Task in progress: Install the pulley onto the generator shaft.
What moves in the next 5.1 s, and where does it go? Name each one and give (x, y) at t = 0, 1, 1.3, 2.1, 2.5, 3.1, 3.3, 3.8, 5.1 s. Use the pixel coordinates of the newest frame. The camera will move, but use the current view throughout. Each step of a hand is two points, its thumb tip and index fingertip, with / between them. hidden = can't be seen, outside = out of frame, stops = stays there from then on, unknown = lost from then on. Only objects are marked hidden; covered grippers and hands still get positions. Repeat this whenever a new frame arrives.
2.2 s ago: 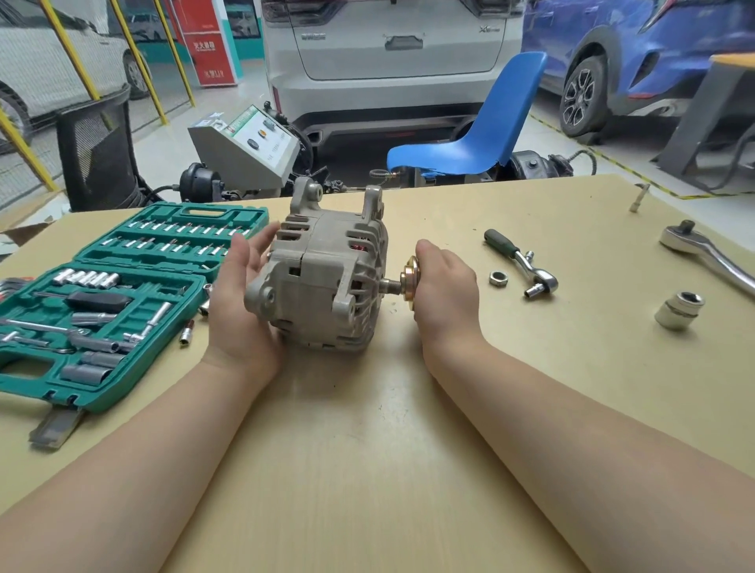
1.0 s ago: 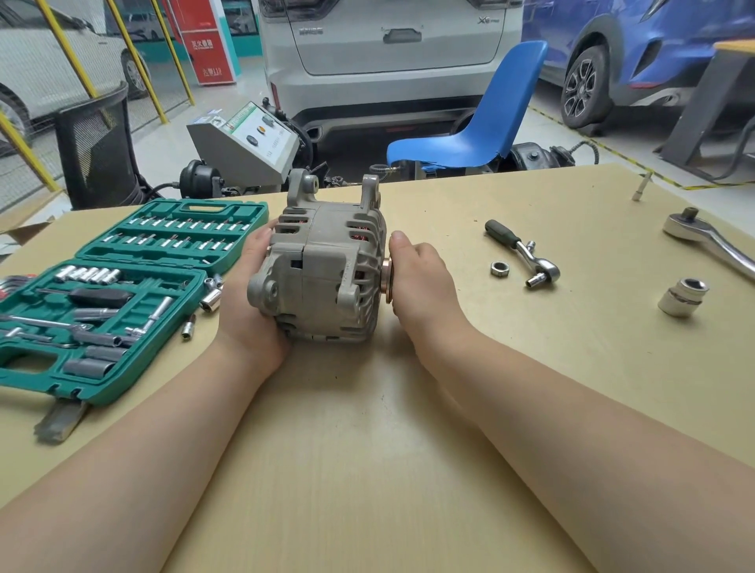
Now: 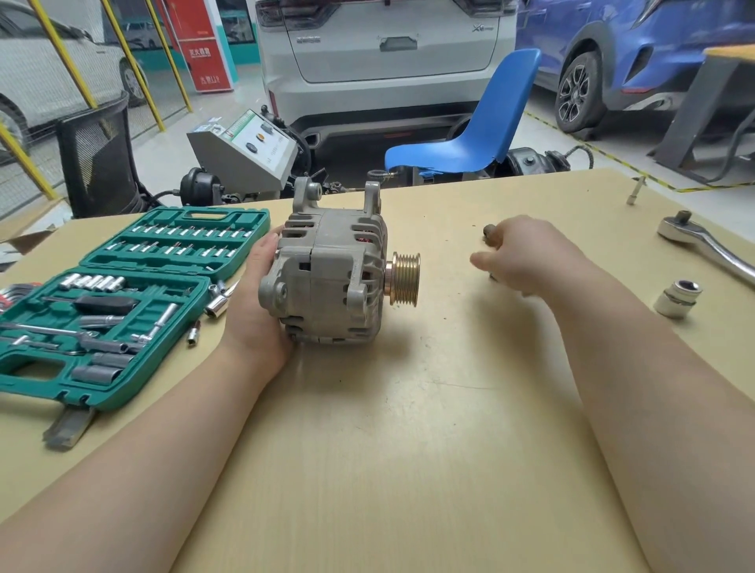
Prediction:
brass-coloured grooved pulley: (403, 279) (391, 294) (379, 297) (373, 305) (354, 302) (368, 293) (371, 293) (382, 296) (377, 298)
small steel hex nut: (493, 276) hidden hidden (405, 311) (387, 313) (386, 307) (388, 304) hidden hidden
left hand: (281, 238)/(304, 231) (281, 241)/(297, 223) (283, 215)/(292, 211) (279, 213)/(277, 221) (262, 220)/(262, 228) (264, 217)/(263, 224) (267, 217)/(268, 221) (276, 215)/(283, 224) (272, 218)/(277, 225)
right hand: (479, 255)/(489, 252) (408, 266)/(396, 260) (409, 265)/(394, 266) (408, 317)/(411, 298) (393, 318)/(393, 302) (386, 307)/(390, 291) (386, 305)/(392, 294) (383, 294)/(382, 305) (384, 297)/(385, 311)

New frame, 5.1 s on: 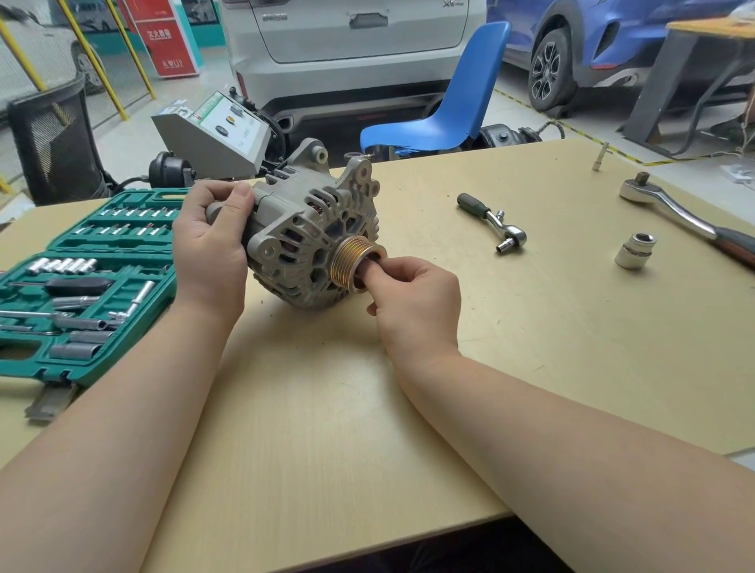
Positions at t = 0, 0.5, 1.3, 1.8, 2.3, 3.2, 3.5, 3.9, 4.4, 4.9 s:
right hand: (361, 260)/(362, 274) (354, 263)/(355, 274) (355, 264)/(357, 271) (354, 264)/(357, 273) (353, 264)/(356, 281) (358, 260)/(362, 286) (353, 266)/(358, 271) (354, 260)/(362, 297) (356, 262)/(362, 285) (357, 259)/(361, 275)

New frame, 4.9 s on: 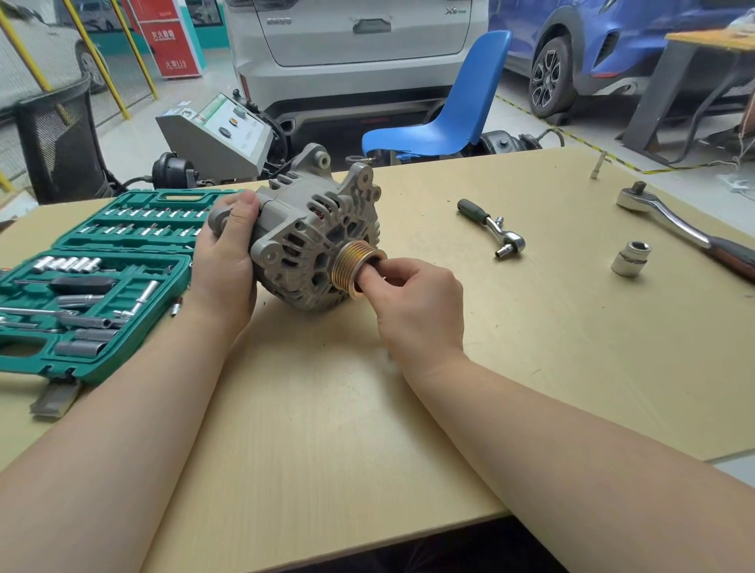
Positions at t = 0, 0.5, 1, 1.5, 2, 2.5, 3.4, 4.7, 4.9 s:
large chrome socket: (630, 259) (630, 259) (630, 259) (533, 259) (410, 258) (374, 283) (370, 273) (369, 274) (371, 279)
right hand: (360, 262)/(363, 278) (363, 260)/(368, 293) (520, 224)/(511, 210) (564, 262)/(554, 253) (397, 261)/(410, 248) (381, 295)/(383, 278) (365, 279)/(380, 277) (371, 272)/(387, 316) (362, 286)/(386, 288)

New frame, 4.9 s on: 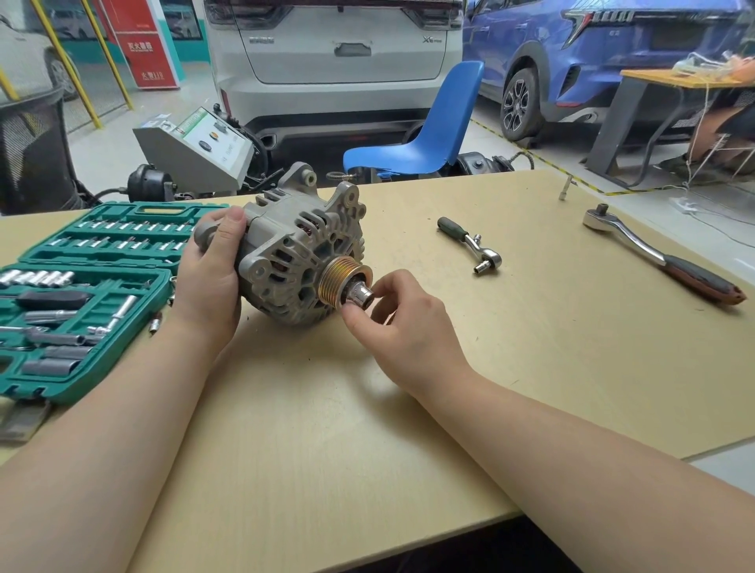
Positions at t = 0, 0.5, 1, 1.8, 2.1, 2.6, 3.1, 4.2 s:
large chrome socket: (359, 294) (358, 291) (353, 292) (361, 294) (360, 291) (358, 294) (356, 288) (418, 252)
right hand: (348, 301)/(371, 302) (355, 291)/(370, 321) (353, 284)/(369, 323) (352, 297)/(365, 306) (350, 287)/(365, 310) (349, 297)/(367, 305) (355, 283)/(369, 319) (430, 243)/(425, 253)

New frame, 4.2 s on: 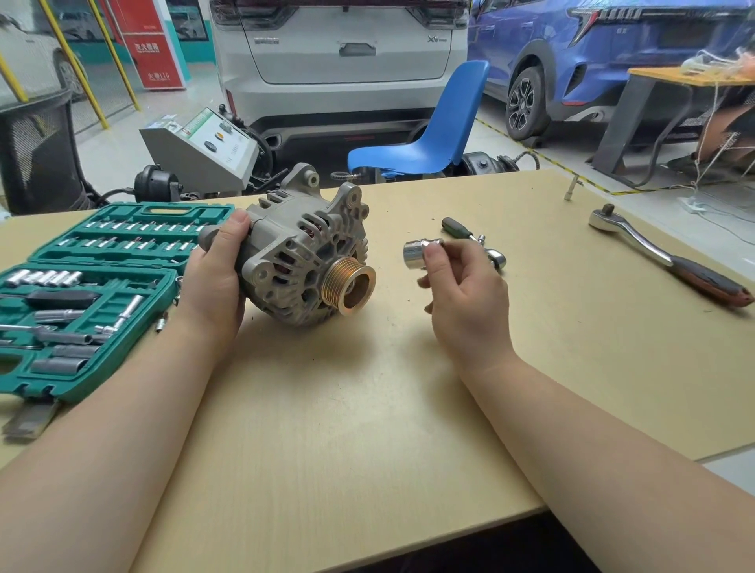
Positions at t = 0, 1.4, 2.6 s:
brass-coloured grooved pulley: (348, 285) (348, 284) (306, 203)
large chrome socket: (422, 253) (516, 273) (516, 273)
left hand: (242, 215)/(261, 217) (242, 208)/(268, 221) (241, 259)/(257, 264)
right hand: (434, 244)/(429, 254) (315, 293)/(352, 259) (280, 207)/(318, 197)

